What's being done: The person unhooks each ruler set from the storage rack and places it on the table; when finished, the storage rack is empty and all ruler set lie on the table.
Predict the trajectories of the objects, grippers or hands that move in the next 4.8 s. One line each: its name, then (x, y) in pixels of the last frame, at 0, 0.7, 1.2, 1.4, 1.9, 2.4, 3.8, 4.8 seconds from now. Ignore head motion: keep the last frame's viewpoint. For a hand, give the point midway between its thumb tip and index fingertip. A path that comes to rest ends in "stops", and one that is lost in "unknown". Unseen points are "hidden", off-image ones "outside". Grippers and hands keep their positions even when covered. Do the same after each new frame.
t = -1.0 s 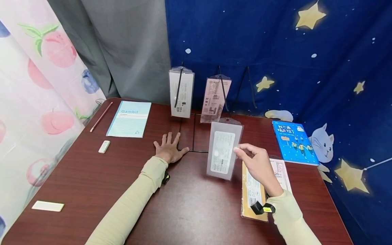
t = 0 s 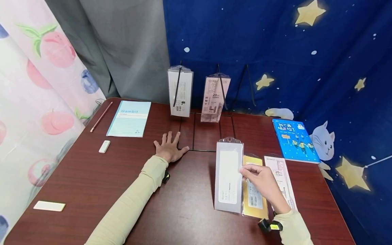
lavender ruler set packet: (229, 176) (227, 186) (226, 188) stops
right hand: (236, 169) (233, 178) (234, 179) (233, 180) (234, 178) (231, 153) (221, 107) (219, 95)

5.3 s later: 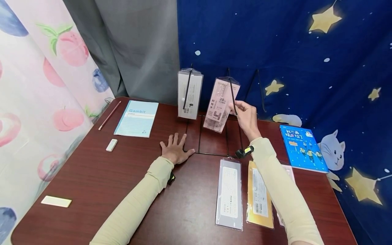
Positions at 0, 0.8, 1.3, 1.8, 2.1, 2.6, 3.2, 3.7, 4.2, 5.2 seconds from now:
pink ruler set packet: (221, 105) (223, 112) (223, 116) (224, 120) (225, 123) (225, 129) (225, 136) (226, 143) (221, 154) (201, 182)
right hand: (226, 103) (228, 110) (229, 113) (231, 117) (231, 120) (232, 126) (233, 135) (234, 142) (229, 152) (209, 172)

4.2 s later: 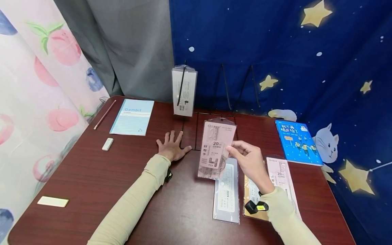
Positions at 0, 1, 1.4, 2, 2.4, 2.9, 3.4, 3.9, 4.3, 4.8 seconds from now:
pink ruler set packet: (216, 150) (198, 178) (197, 185) stops
right hand: (224, 148) (205, 169) (204, 175) (204, 175) (206, 172) (228, 143) (226, 143) unknown

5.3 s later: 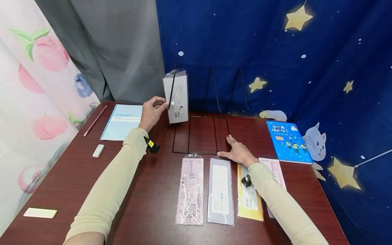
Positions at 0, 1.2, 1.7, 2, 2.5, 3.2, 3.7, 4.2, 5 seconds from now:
white ruler set packet: (176, 99) (174, 112) (175, 118) (175, 121) (172, 127) (171, 136) (170, 140) (170, 144) (166, 159)
left hand: (164, 102) (162, 115) (162, 120) (161, 123) (159, 130) (156, 139) (155, 143) (153, 146) (149, 161)

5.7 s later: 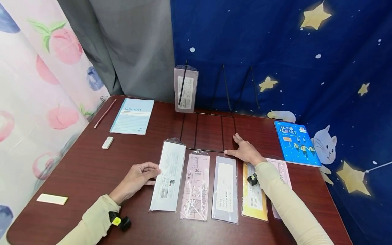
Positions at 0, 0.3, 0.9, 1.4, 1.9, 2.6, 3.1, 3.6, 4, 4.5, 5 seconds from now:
white ruler set packet: (168, 176) (167, 181) stops
mauve ruler set packet: (186, 89) (186, 89) (186, 89) (186, 89) (186, 89) (186, 89) (186, 89) (186, 89) (199, 90) (203, 95) (200, 99)
left hand: (156, 172) (157, 176) (156, 177) (154, 178) (156, 155) (164, 125) (165, 106) (171, 96) (174, 93) (174, 98) (172, 102)

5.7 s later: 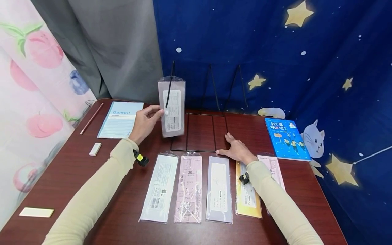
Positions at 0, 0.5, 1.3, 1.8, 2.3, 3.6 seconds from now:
mauve ruler set packet: (172, 108) (172, 113) (170, 121) (168, 128) (166, 136) (156, 151)
left hand: (160, 110) (159, 114) (157, 123) (154, 129) (151, 137) (141, 149)

